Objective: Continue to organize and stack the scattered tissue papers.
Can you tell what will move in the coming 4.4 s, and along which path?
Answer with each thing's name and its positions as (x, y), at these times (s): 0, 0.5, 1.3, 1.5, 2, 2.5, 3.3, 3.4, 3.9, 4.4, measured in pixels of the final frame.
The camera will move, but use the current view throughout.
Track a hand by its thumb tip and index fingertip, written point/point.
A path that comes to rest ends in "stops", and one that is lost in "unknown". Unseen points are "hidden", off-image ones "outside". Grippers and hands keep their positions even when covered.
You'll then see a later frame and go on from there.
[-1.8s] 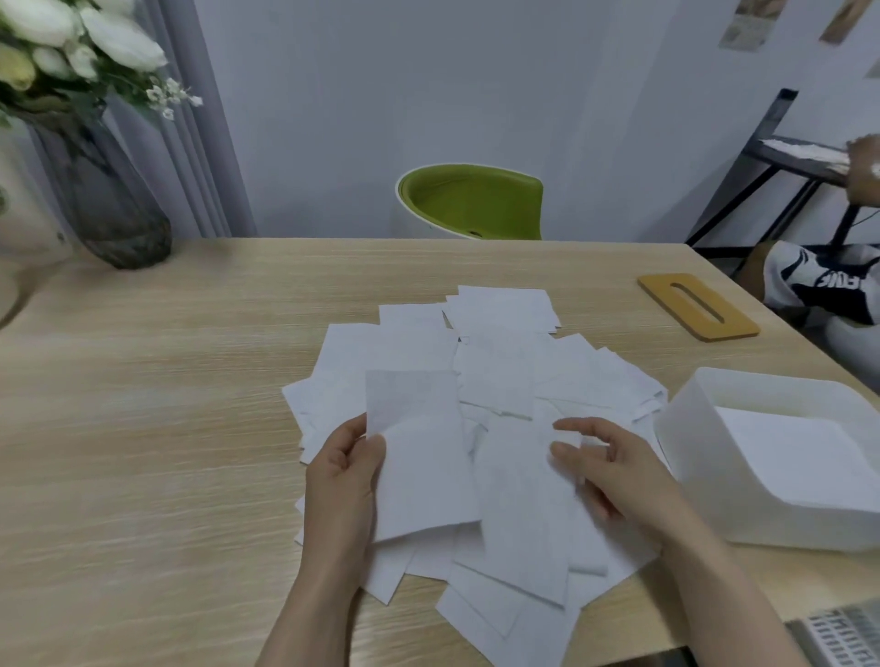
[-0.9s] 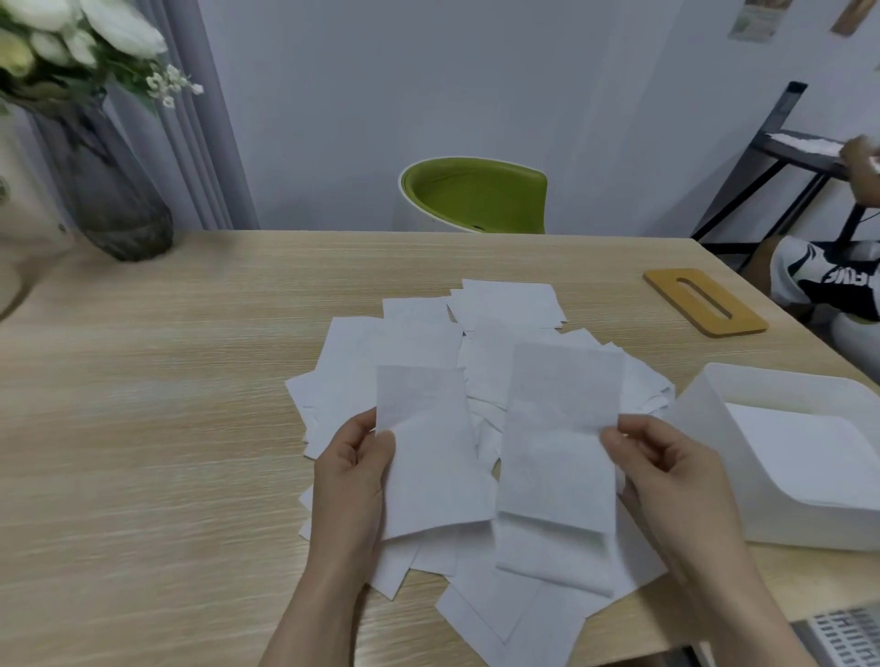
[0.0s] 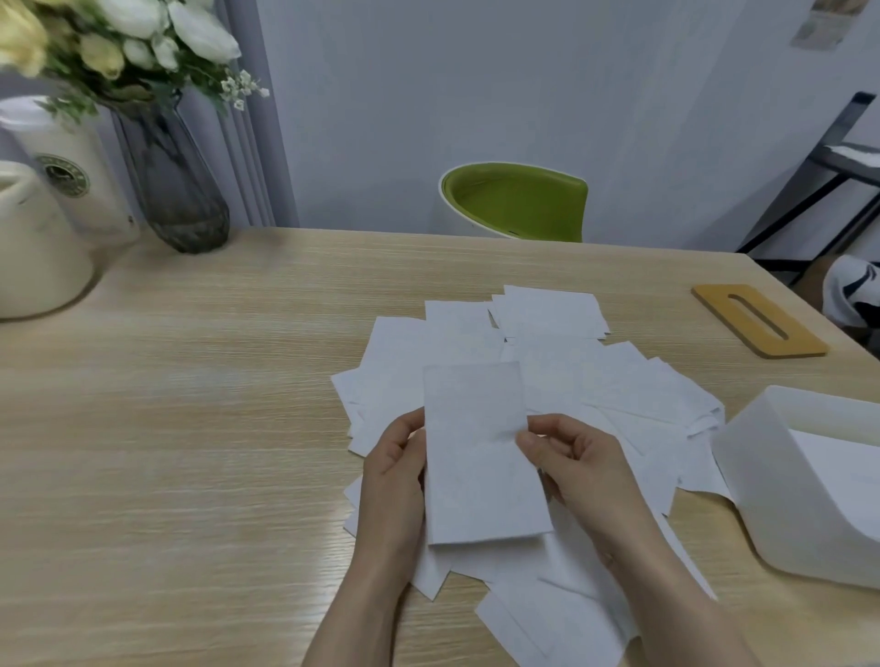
stack of white tissues: (481, 457) (476, 457) (466, 455) (467, 454) (466, 455) (464, 455) (468, 456) (468, 457) (452, 446) (463, 449)
white tissue sheet: hidden hidden (605, 543) (605, 547) (638, 439) (621, 417) (598, 473) (598, 473) (557, 483) (586, 453)
left hand: (434, 426)/(449, 412) (441, 438)/(444, 415) (429, 436)/(440, 414) (429, 434)/(440, 411) (429, 435)/(437, 412) (429, 437)/(435, 413) (431, 437)/(440, 413) (430, 436)/(439, 413) (413, 431)/(419, 410) (422, 432)/(426, 407)
right hand: (518, 432)/(505, 432) (523, 440)/(515, 437) (578, 532)/(591, 505) (586, 512)/(603, 514) (664, 437)/(687, 437) (650, 458)/(636, 453) (606, 468)/(639, 421) (605, 467)/(634, 422) (555, 477)/(561, 437) (617, 425)/(608, 451)

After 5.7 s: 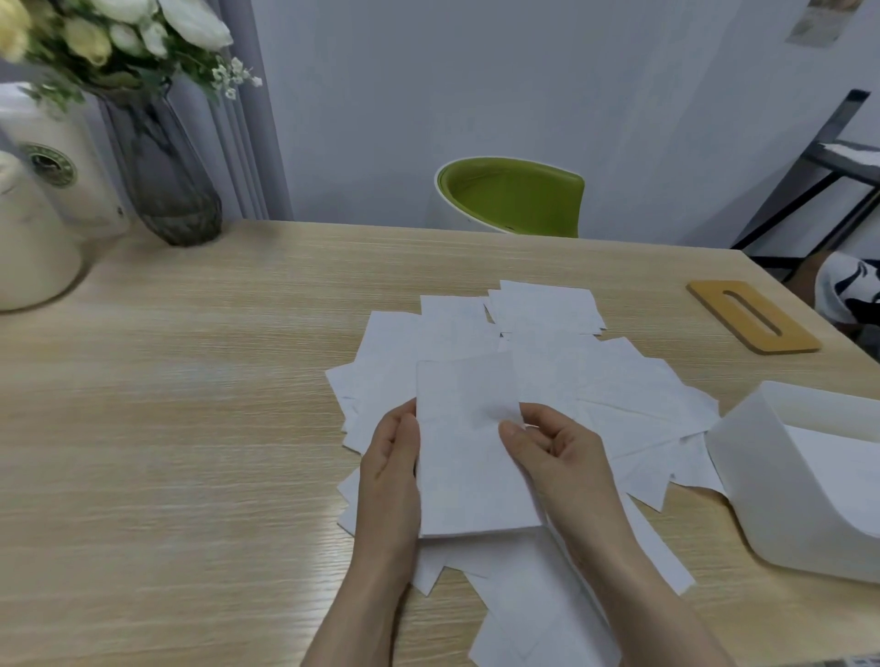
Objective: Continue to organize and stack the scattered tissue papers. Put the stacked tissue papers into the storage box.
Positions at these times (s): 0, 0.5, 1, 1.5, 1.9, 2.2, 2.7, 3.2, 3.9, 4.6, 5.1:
stack of white tissues: (473, 447) (468, 432) (520, 468) (637, 429) (874, 436) outside (870, 486) stops
stack of white tissues: hidden hidden hidden hidden hidden hidden hidden hidden (515, 371) (515, 371) (488, 383)
left hand: (412, 413)/(436, 397) (415, 411)/(430, 391) (475, 405)/(461, 374) (562, 405)/(577, 362) (802, 430)/(826, 401) outside outside/(831, 467) outside/(841, 490) (659, 538)/(652, 474) (514, 525)/(530, 496) (459, 453)/(477, 421)
right hand: (502, 426)/(487, 412) (502, 462)/(533, 405) (573, 461)/(561, 406) (712, 460)/(717, 438) outside outside outside outside (644, 458)/(629, 420) (559, 429)/(562, 407) (497, 422)/(488, 388)

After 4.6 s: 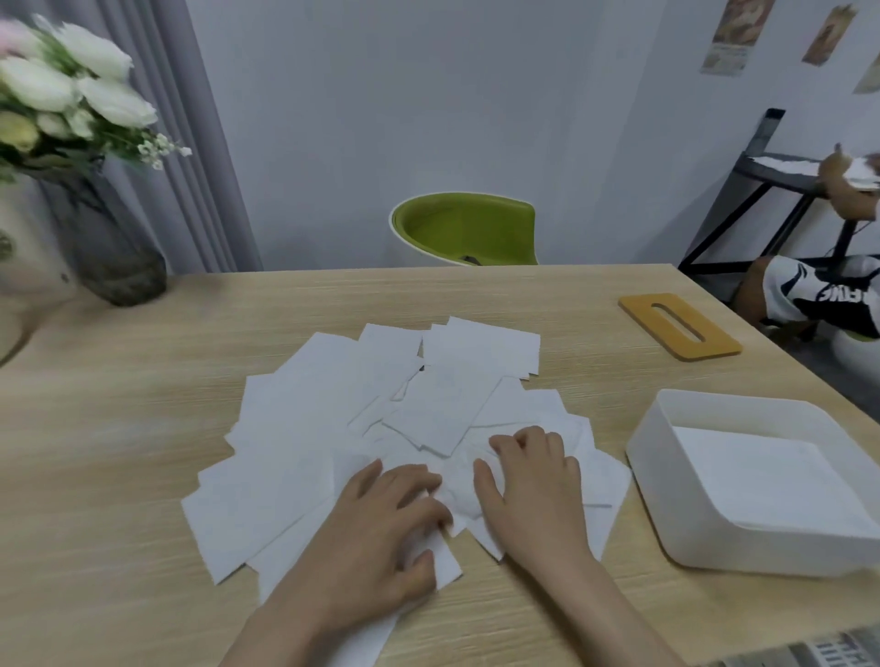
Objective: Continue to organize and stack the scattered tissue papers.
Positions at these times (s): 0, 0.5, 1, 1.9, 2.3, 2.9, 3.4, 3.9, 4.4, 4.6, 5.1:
stack of white tissues: (443, 404) (430, 413) (426, 436) (421, 465) (405, 467) (404, 478) (405, 480) (404, 482) (413, 481) (409, 482) (417, 483)
white tissue sheet: hidden hidden hidden hidden (475, 413) (476, 411) (488, 465) (502, 476) (500, 475) (516, 477) (401, 482)
left hand: (431, 554)/(452, 522) (378, 487)/(398, 454) (391, 451)/(381, 416) (375, 435)/(384, 438) (357, 448)/(378, 452) (349, 458)/(365, 439) (350, 458)/(366, 441) (352, 458)/(366, 441) (359, 462)/(371, 438) (352, 460)/(372, 439) (346, 448)/(374, 446)
right hand: (479, 453)/(487, 432) (422, 453)/(414, 420) (444, 431)/(435, 444) (440, 484)/(434, 484) (484, 452)/(482, 417) (478, 426)/(466, 424) (505, 522)/(492, 516) (503, 490)/(538, 445) (531, 457)/(534, 466) (546, 464)/(546, 470) (436, 474)/(434, 479)

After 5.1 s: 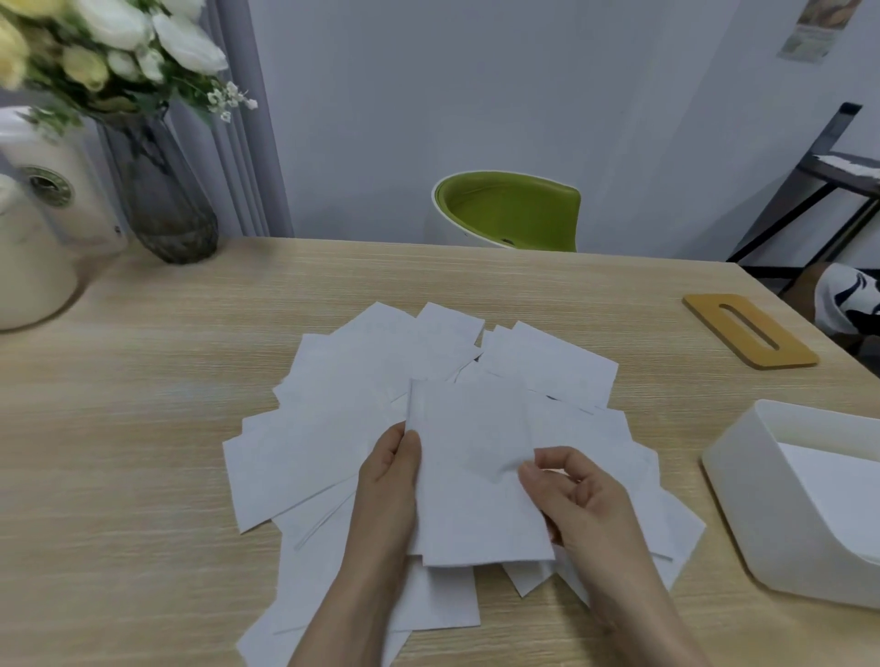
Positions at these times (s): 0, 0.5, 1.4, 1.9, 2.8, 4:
white tissue sheet: (481, 473) (471, 470) (461, 472) hidden hidden hidden
white tissue sheet: hidden hidden (578, 448) (572, 467) (570, 466) (580, 482)
right hand: (518, 468)/(515, 473) (507, 460)/(498, 459) (521, 457)/(516, 452) (583, 471)/(610, 438) (573, 456)/(602, 440) (612, 556)/(603, 469)

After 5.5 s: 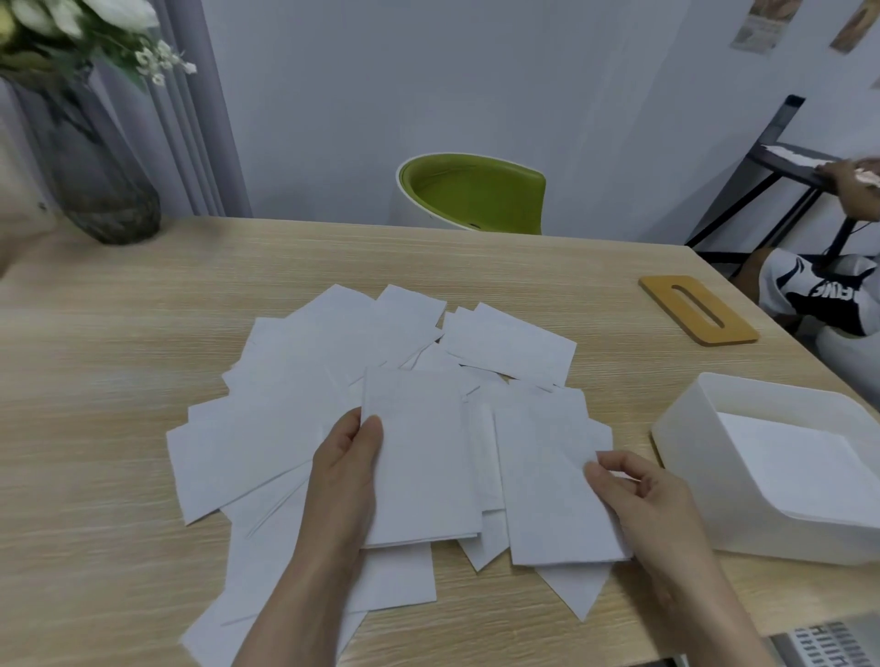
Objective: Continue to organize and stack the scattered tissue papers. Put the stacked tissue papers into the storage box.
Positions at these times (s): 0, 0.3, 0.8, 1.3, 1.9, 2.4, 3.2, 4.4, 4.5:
stack of white tissues: (419, 457) (421, 457) (426, 456) (426, 454) (422, 456) (421, 458) (414, 447) (498, 450) (510, 439)
white tissue sheet: (557, 481) (543, 450) (435, 454) (426, 452) (422, 456) hidden hidden hidden hidden
left hand: (377, 417)/(406, 409) (375, 416)/(406, 413) (377, 415)/(405, 420) (362, 407)/(375, 399) (378, 420)/(406, 416) (377, 418)/(406, 412) (364, 415)/(392, 408) (426, 430)/(441, 391) (434, 419)/(453, 380)
right hand: (583, 468)/(579, 470) (569, 441)/(565, 446) (465, 436)/(460, 440) (457, 432)/(452, 439) (457, 438)/(455, 441) (545, 464)/(563, 411) (519, 453)/(530, 411) (564, 464)/(550, 426) (577, 461)/(570, 428)

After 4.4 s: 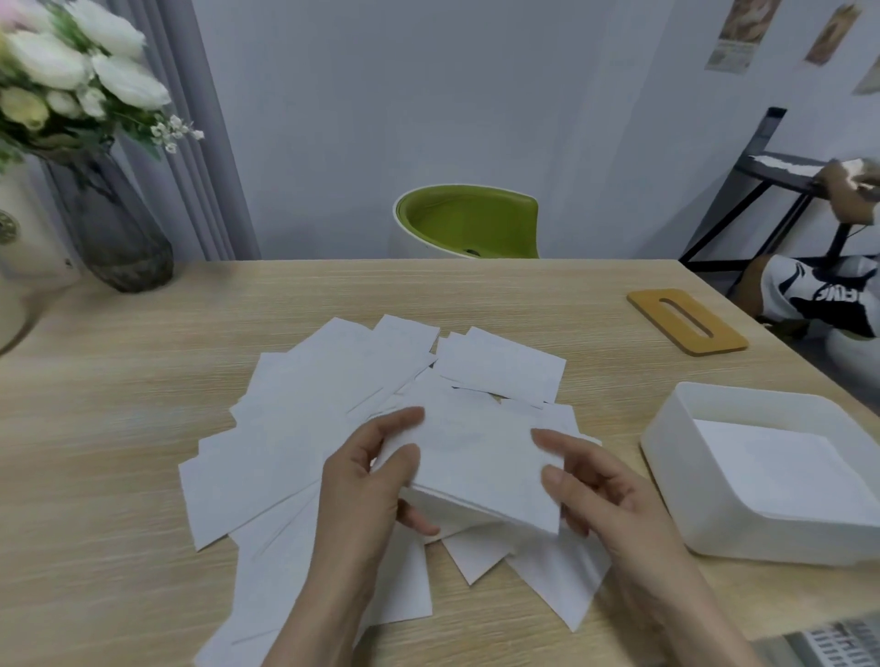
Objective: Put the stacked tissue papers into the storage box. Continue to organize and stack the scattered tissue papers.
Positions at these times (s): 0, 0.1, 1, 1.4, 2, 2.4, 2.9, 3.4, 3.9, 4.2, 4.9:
stack of white tissues: (481, 465) (492, 454) (800, 459) (791, 466) (776, 468) stops
white tissue sheet: (494, 369) (494, 369) (494, 369) (494, 369) (494, 369) (494, 369) (494, 369) (494, 369) (495, 373) (518, 445) (489, 445)
left hand: (416, 450)/(427, 413) (422, 439)/(436, 402) (760, 452)/(756, 446) (792, 458)/(743, 466) (769, 460)/(707, 489) (771, 472)/(757, 466) (526, 460)/(539, 444) (429, 479)/(441, 461) (424, 476)/(440, 456) (448, 478)/(446, 424) (457, 446)/(459, 460)
right hand: (543, 475)/(529, 440) (555, 472)/(546, 441) (863, 461)/(855, 451) (860, 469)/(832, 461) (845, 465)/(785, 494) (818, 481)/(790, 482) (654, 489)/(622, 475) (523, 430)/(515, 409) (526, 442)/(526, 409) (506, 553)/(501, 518) (530, 491)/(545, 423)

